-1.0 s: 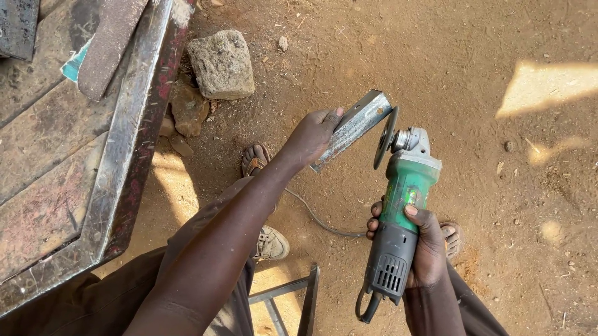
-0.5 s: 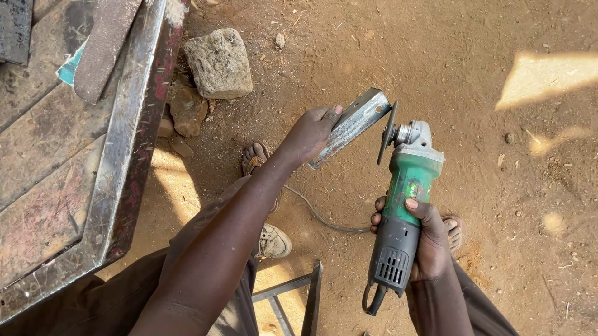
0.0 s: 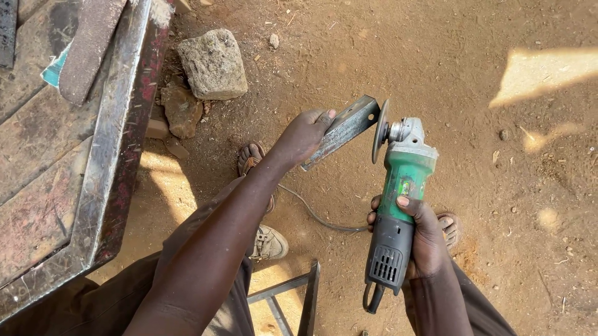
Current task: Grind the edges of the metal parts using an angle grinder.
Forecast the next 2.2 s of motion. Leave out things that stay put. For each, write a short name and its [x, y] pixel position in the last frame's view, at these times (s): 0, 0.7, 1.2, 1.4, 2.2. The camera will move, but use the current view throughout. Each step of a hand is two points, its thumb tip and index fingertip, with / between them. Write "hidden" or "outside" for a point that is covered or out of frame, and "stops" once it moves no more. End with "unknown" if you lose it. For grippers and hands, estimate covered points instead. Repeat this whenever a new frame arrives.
metal angle bracket with hole: [342, 131] [336, 122] [340, 126] [348, 131] [350, 141]
left hand: [335, 110]/[339, 132] [324, 105]/[329, 124] [330, 107]/[336, 123] [341, 118]/[348, 130] [339, 133]/[344, 143]
right hand: [401, 202]/[379, 201] [390, 201]/[400, 189] [387, 194]/[411, 194] [387, 195]/[415, 190] [376, 198]/[407, 195]

